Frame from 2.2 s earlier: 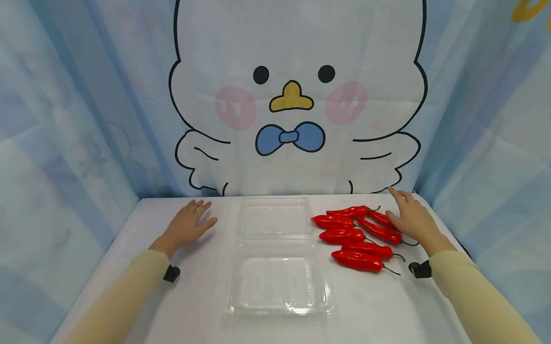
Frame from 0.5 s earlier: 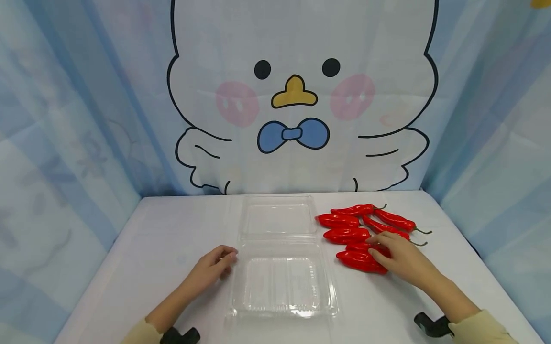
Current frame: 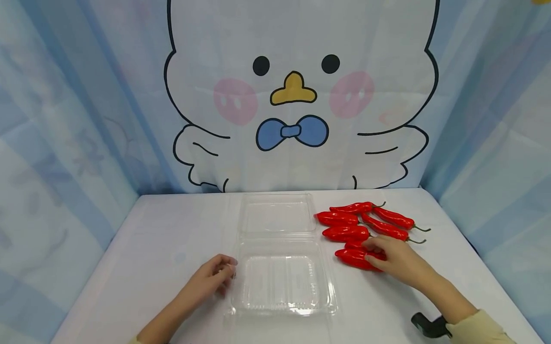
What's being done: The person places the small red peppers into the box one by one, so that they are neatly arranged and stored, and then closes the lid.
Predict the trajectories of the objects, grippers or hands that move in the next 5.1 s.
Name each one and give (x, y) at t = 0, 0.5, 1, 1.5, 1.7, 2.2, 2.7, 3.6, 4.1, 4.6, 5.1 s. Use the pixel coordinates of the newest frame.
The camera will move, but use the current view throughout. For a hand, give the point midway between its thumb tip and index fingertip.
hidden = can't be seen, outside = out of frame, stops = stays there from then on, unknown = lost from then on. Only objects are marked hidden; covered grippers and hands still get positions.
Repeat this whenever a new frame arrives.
plump red chili pepper: (361, 260) (360, 264) (360, 266) (359, 269) (360, 269) (358, 271) (356, 266) (335, 263) (316, 262) (297, 267) (286, 275)
right hand: (364, 254) (361, 259) (360, 263) (359, 266) (360, 266) (357, 266) (354, 262) (335, 259) (316, 259) (298, 263) (288, 269)

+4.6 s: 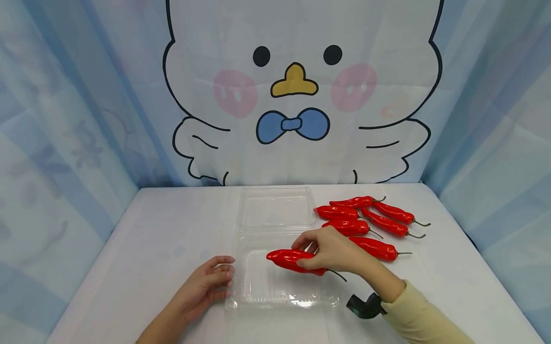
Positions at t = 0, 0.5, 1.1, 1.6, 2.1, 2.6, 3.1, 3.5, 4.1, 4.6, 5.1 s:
plump red chili pepper: (296, 261) (286, 268) (279, 276) (275, 283) (272, 286) stops
right hand: (297, 257) (287, 263) (281, 270) (278, 277) (273, 280) (271, 284) (270, 280) (272, 275) (278, 264) (288, 257) (298, 251)

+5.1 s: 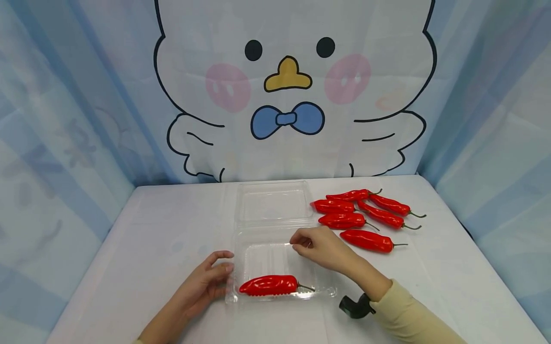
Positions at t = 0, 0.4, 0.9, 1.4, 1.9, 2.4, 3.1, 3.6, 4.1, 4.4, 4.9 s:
right hand: (294, 246) (300, 242) (306, 240) (318, 238) (332, 238) (348, 235) (370, 236) (375, 238) stops

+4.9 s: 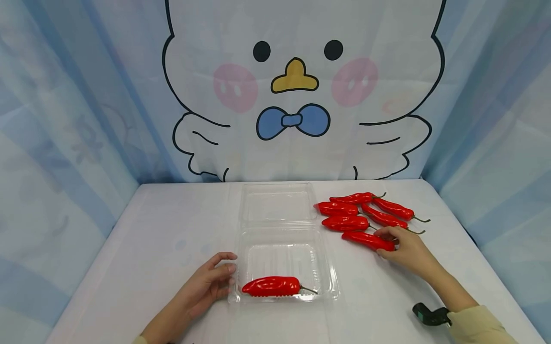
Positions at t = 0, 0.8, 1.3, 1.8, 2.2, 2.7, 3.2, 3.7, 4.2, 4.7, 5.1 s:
slender red chili pepper: (368, 241) (365, 242) (364, 243) (363, 242) (364, 241) (362, 240) (359, 237) (352, 236) (345, 236) (334, 238) (324, 239)
right hand: (375, 243) (375, 242) (375, 241) (377, 239) (377, 236) (375, 234) (373, 230) (367, 229) (360, 227) (349, 228) (338, 230)

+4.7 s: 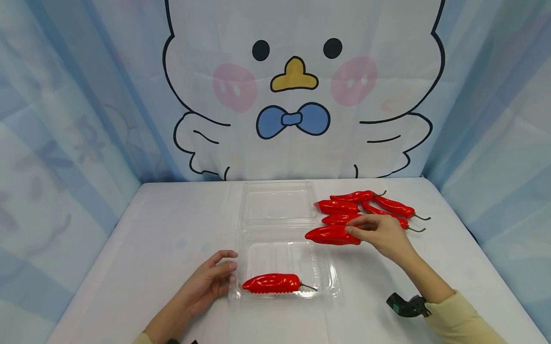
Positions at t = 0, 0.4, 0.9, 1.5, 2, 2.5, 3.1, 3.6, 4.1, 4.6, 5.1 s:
slender red chili pepper: (333, 236) (323, 237) (312, 238) (298, 244) (291, 255) (279, 260) (271, 266) stops
right hand: (349, 227) (338, 228) (325, 228) (310, 234) (299, 245) (288, 255) (282, 261) (280, 262) (285, 257) (292, 248) (302, 240)

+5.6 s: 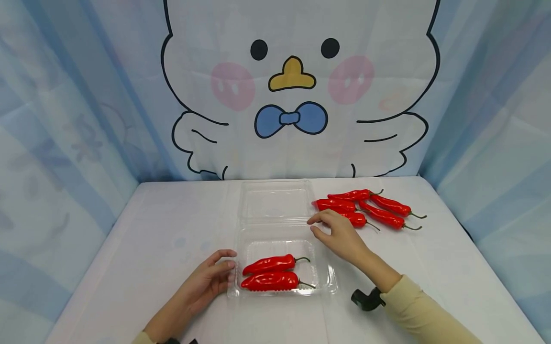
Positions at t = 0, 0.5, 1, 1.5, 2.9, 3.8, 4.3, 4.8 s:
right hand: (311, 227) (320, 220) (333, 220) (345, 219) (353, 223) (352, 223) (357, 220) (355, 220)

